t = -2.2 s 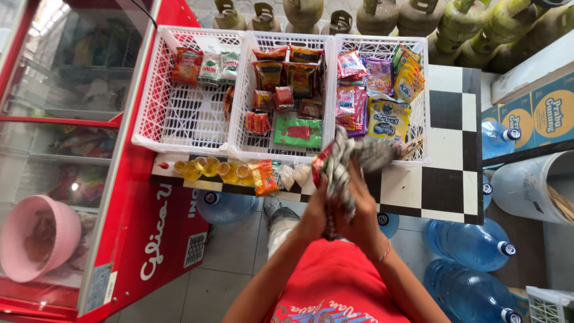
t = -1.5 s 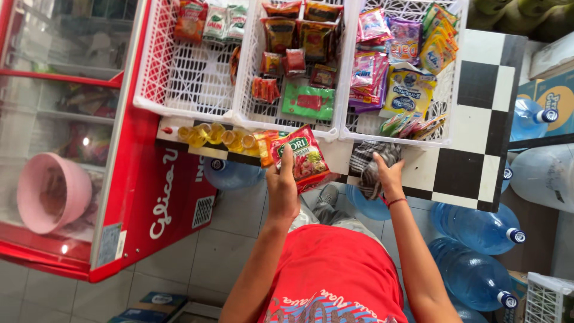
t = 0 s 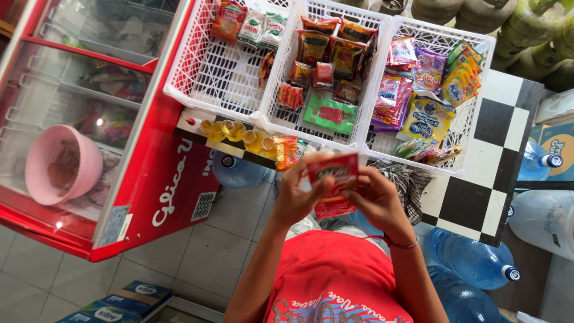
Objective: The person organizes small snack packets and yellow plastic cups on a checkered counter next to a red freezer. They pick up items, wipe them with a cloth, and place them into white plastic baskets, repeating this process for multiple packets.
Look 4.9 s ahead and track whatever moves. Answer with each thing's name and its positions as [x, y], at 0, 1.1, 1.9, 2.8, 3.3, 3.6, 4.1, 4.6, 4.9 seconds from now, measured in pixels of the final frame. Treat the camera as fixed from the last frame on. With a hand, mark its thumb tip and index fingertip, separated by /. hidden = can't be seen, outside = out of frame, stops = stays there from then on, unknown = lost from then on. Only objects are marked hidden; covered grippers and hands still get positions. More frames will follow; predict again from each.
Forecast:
black and white checked cloth: [404, 187] [404, 187] [404, 187] [404, 187] [404, 187] [404, 187] [387, 183] [361, 163] [372, 174]
red Saori sauce packets: [334, 184] [271, 97] [249, 50] [253, 60] stops
small clear bag of white powder: [326, 154] [326, 154] [326, 154] [326, 154] [332, 156] [325, 180] [334, 183] [344, 182] [352, 181]
left hand: [331, 180]/[326, 159] [258, 90]/[263, 87] [245, 54]/[238, 43] [246, 76]/[243, 66] [300, 150]/[301, 142] [334, 184]/[327, 162] [322, 166]/[343, 170] [348, 189]/[353, 163] [377, 219]/[362, 171]
right hand: [346, 194]/[345, 170] [284, 107]/[282, 102] [259, 87]/[258, 88] [317, 156]/[336, 152] [326, 160]/[338, 153] [337, 195]/[334, 178] [380, 186]/[379, 173] [341, 204]/[364, 166] [364, 192]/[379, 168]

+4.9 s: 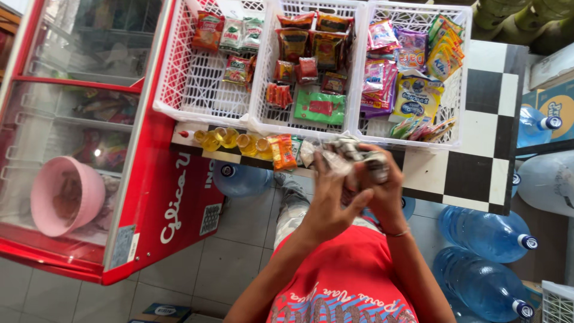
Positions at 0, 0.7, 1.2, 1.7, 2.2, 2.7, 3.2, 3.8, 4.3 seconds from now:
black and white checked cloth: [359, 160] [397, 178] [360, 152] [368, 139] [360, 153] [384, 165] [379, 187] [355, 167] [370, 174]
small clear bag of white powder: [337, 166] [351, 194] [357, 186] [363, 178] [369, 169] [366, 179] [293, 168] [239, 125] [207, 81]
left hand: [364, 197]/[346, 155] [355, 194]/[356, 174] [341, 175]/[352, 162] [330, 167]/[349, 172] [365, 181]/[366, 154] [370, 196]/[364, 163] [290, 174]/[287, 156] [235, 130]/[230, 120] [206, 83]/[198, 79]
right hand: [350, 174]/[361, 150] [427, 153]/[414, 155] [358, 165]/[363, 141] [345, 183]/[362, 162] [383, 163]/[368, 154] [385, 167]/[382, 165] [372, 167]/[386, 161] [334, 162]/[354, 159] [242, 113]/[250, 109]

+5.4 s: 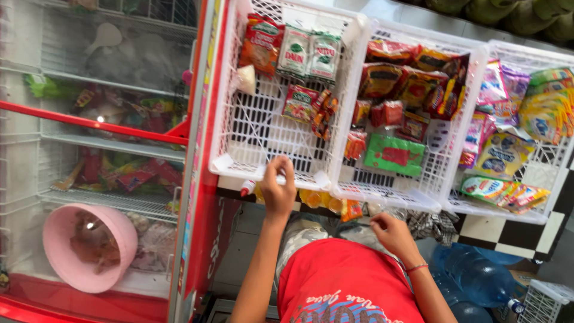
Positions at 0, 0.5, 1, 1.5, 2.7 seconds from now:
small clear bag of white powder: [375, 211] [385, 220] [407, 263] [328, 190] [260, 99]
left hand: [289, 164]/[285, 159] [391, 263]/[389, 254] [411, 279]/[402, 256] [327, 208]/[323, 189] [321, 207]/[324, 205]
right hand: [373, 223]/[373, 218] [392, 222]/[392, 218] [423, 279]/[418, 257] [336, 202]/[340, 190] [339, 189]/[332, 188]

